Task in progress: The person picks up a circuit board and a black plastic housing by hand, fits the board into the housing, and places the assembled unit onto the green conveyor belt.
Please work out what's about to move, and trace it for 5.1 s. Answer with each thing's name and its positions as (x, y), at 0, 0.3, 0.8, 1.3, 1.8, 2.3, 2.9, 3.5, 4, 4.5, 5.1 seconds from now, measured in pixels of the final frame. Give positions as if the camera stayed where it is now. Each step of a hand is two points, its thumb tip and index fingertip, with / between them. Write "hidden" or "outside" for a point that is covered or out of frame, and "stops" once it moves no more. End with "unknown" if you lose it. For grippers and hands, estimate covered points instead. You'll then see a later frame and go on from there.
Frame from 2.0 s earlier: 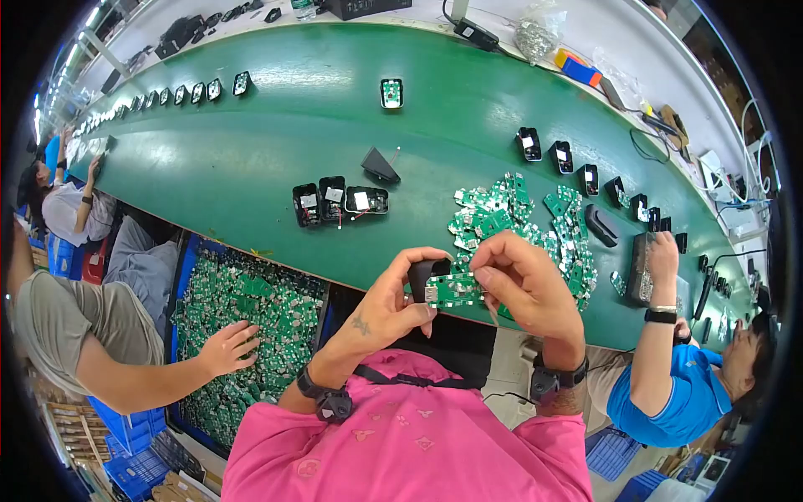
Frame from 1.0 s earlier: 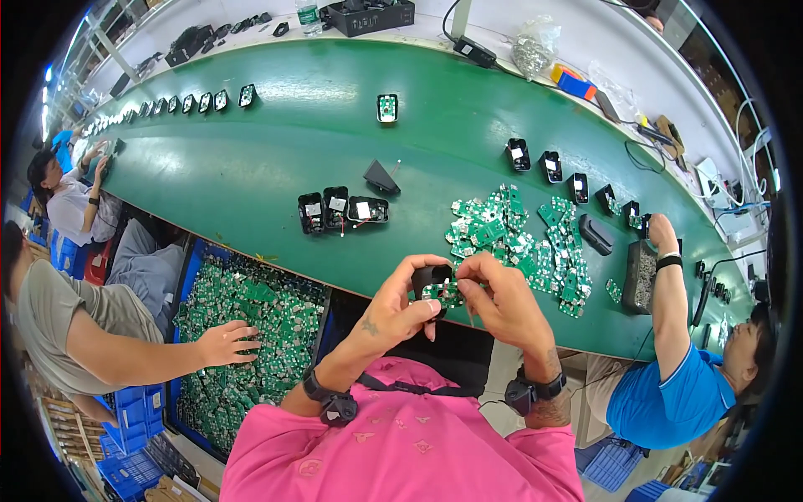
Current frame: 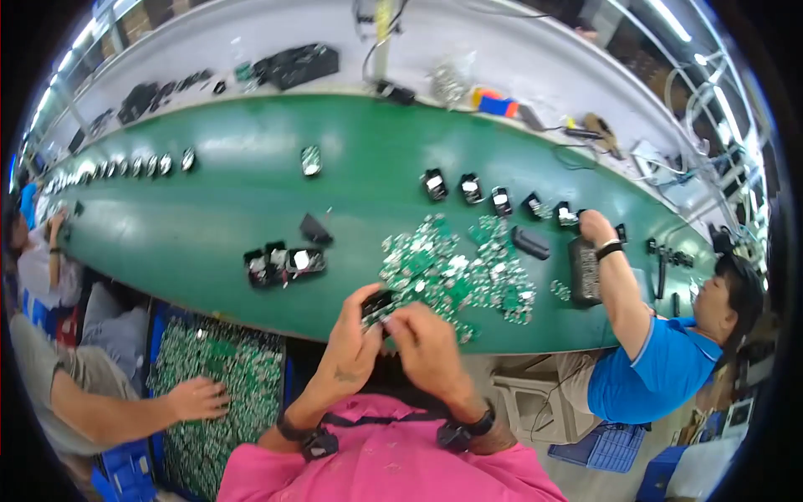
black plastic housing: (376, 304) (386, 312) (387, 303) (391, 313) (395, 308) (405, 322) (394, 324) (402, 310) (402, 319) (409, 321) (410, 319)
green circuit board: (380, 315) (387, 323) (396, 320) (392, 326) (398, 320) (400, 333) (398, 336) (409, 330) (399, 344) (413, 326) (410, 321)
left hand: (375, 323)/(373, 285) (384, 336)/(390, 290) (390, 341)/(394, 292) (376, 343)/(386, 302) (373, 330)/(380, 294) (374, 336)/(390, 301) (393, 354)/(390, 303) (393, 331)/(383, 283) (391, 332)/(385, 292) (396, 349)/(405, 299) (396, 323)/(403, 296)
right hand: (393, 324)/(395, 322) (412, 330)/(416, 327) (408, 335)/(411, 332) (395, 339)/(395, 333) (396, 326)/(398, 327) (389, 338)/(392, 342) (406, 334)/(406, 331) (398, 319)/(398, 326) (390, 337)/(395, 343) (416, 319)/(425, 327) (410, 319)/(416, 284)

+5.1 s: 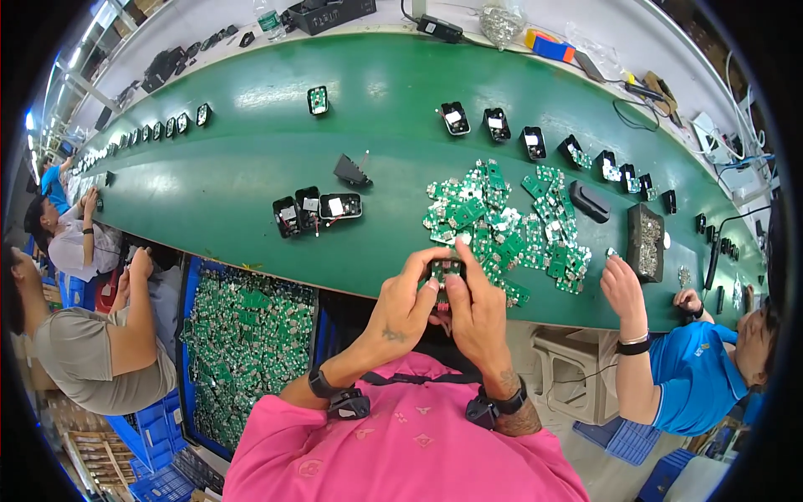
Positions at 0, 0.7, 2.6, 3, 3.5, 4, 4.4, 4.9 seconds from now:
black plastic housing: (445, 279) (386, 96) (368, 95) stops
green circuit board: (445, 281) (386, 96) (368, 94) stops
black plastic housing: (454, 119) (454, 119) (434, 316) (433, 299) (439, 297) stops
green circuit board: hidden hidden (490, 295) (499, 291) (487, 307) (461, 309) (454, 315) (448, 315)
left hand: (434, 282)/(445, 252) (380, 99)/(369, 76) (429, 354)/(438, 298) (435, 334)/(449, 301) (440, 333)/(455, 305) (435, 334)/(449, 312) (437, 336)/(452, 314) (443, 337)/(449, 273)
right hand: (450, 278)/(459, 240) (495, 299)/(497, 283) (471, 300)/(502, 271) (497, 295)/(518, 295) (499, 311)/(510, 309) (476, 310)/(488, 309) (470, 312)/(483, 312) (462, 316)/(475, 315)

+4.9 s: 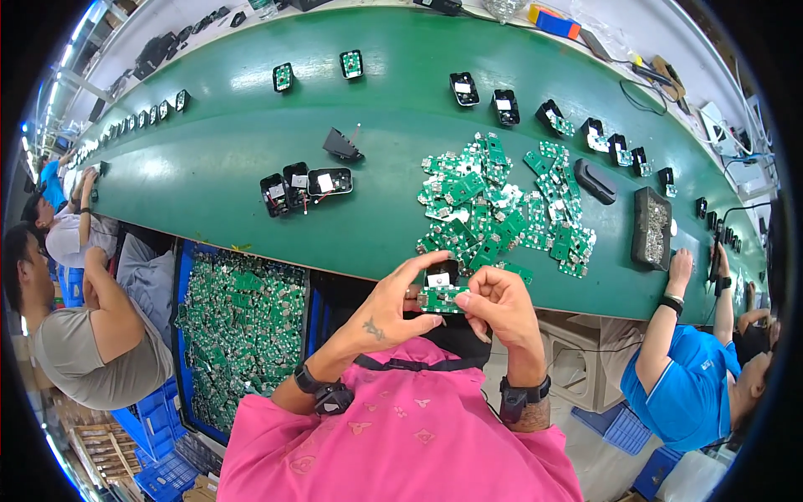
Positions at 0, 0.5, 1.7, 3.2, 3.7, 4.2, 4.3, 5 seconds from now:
black plastic housing: (440, 281) (441, 273) (423, 255) (434, 266) (448, 275) (438, 266) (432, 263) (421, 233)
green circuit board: (444, 299) (433, 279) (434, 277) (427, 279) (446, 296) (442, 277) (438, 268) (425, 230)
left hand: (439, 322)/(445, 254) (436, 290)/(441, 252) (430, 286)/(427, 231) (435, 303)/(434, 239) (446, 296)/(453, 247) (428, 284)/(439, 235) (429, 281)/(440, 234) (435, 240)/(436, 200)
right hand: (458, 300)/(473, 299) (447, 283)/(445, 270) (451, 297)/(455, 295) (453, 283)/(461, 281) (459, 289)/(466, 305) (454, 265)/(464, 278) (450, 260)/(464, 272) (458, 222)/(456, 198)

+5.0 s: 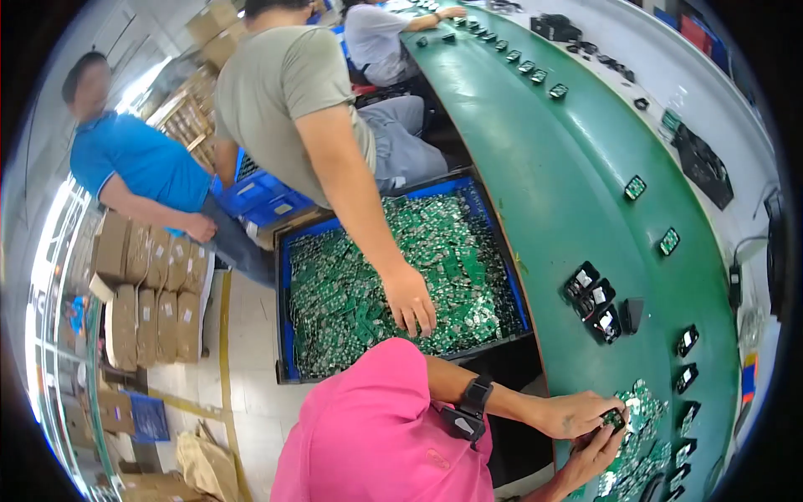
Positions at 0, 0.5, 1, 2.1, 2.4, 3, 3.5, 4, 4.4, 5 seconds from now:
black plastic housing: (612, 419) (666, 276) (663, 239) stops
green circuit board: (614, 419) (669, 278) (663, 238) stops
black plastic housing: (686, 340) (686, 340) (685, 328) (618, 437) (606, 445) (598, 447) (591, 451) (588, 453) (599, 447) (614, 441)
green circuit board: hidden hidden hidden (630, 443) (610, 439) (600, 444) (592, 446) (577, 447) (579, 441) (590, 438)
left hand: (600, 423)/(626, 406) (664, 274)/(671, 270) (660, 325)/(684, 289) (579, 451)/(606, 437) (570, 457)/(593, 444) (567, 457)/(580, 449) (564, 459)/(575, 451) (558, 458)/(590, 433) (571, 442)/(602, 424) (580, 436)/(614, 419)
right hand: (613, 426)/(622, 410) (597, 444)/(615, 433) (593, 486)/(590, 484) (615, 455)/(629, 455) (606, 458)/(616, 455) (595, 463)/(606, 459) (591, 465)/(600, 462) (576, 467)/(585, 460) (578, 462)/(588, 455) (585, 451)/(584, 453)

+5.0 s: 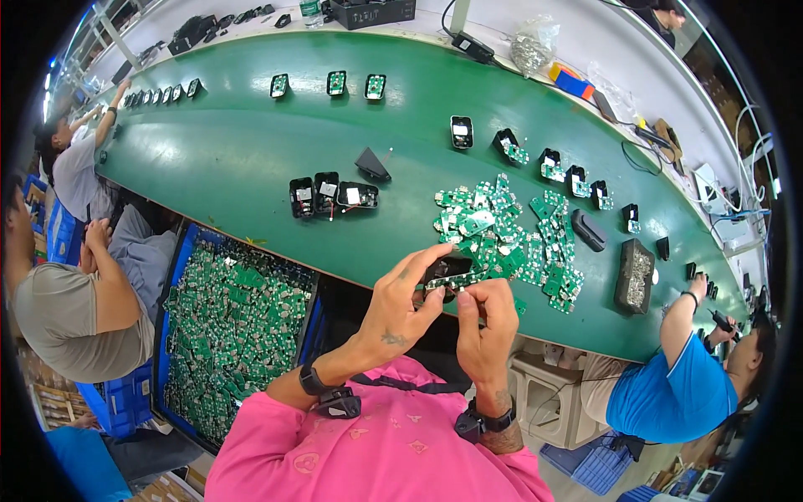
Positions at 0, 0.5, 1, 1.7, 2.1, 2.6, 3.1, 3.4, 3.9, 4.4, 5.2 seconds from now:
black plastic housing: (448, 270) (447, 269) (447, 270) (386, 296) (380, 299) (407, 286) (402, 254) (404, 264) (401, 257) (385, 96) (378, 88)
green circuit board: (450, 282) (446, 286) (445, 284) (387, 310) (395, 302) (407, 314) (410, 264) (403, 265) (400, 257) (385, 96) (378, 87)
black plastic housing: (460, 132) (460, 132) (460, 132) (460, 132) (460, 132) (460, 132) (460, 132) (460, 132) (460, 132) (460, 132) (428, 134)
left hand: (440, 292)/(449, 248) (431, 294)/(448, 245) (434, 293)/(451, 242) (415, 282)/(418, 234) (419, 298)/(426, 240) (432, 292)/(448, 248) (409, 297)/(419, 243) (405, 283)/(412, 246) (406, 277)/(413, 245) (389, 111)/(392, 101) (428, 150)/(426, 116)
right hand: (462, 295)/(464, 296) (462, 299)/(464, 297) (460, 300)/(463, 295) (420, 274)/(424, 266) (442, 268)/(447, 266) (449, 286)/(457, 302) (438, 279)/(444, 294) (428, 273)/(433, 279) (426, 264)/(425, 238) (428, 225)/(438, 203) (477, 228)/(495, 214)

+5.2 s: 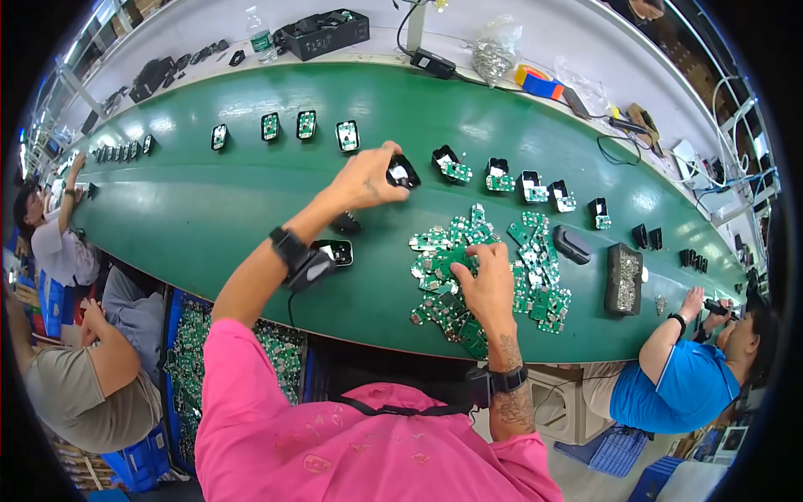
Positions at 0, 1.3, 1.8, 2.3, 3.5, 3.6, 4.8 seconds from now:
black plastic housing: (401, 173) (434, 311) (445, 318) (443, 323) (451, 335) stops
green circuit board: (459, 264) (440, 326) (434, 312) (436, 317) (443, 336) (442, 336) (449, 345)
left hand: (404, 192)/(398, 155) (429, 337)/(420, 278) (436, 328)/(435, 281) (431, 326)/(437, 287) (429, 344)/(454, 297) (429, 344)/(455, 297) (446, 336)/(455, 292)
right hand: (462, 265)/(478, 248) (460, 315)/(457, 330) (459, 305)/(462, 306) (447, 322)/(441, 319) (457, 341)/(462, 338) (456, 341)/(462, 338) (453, 341)/(465, 360)

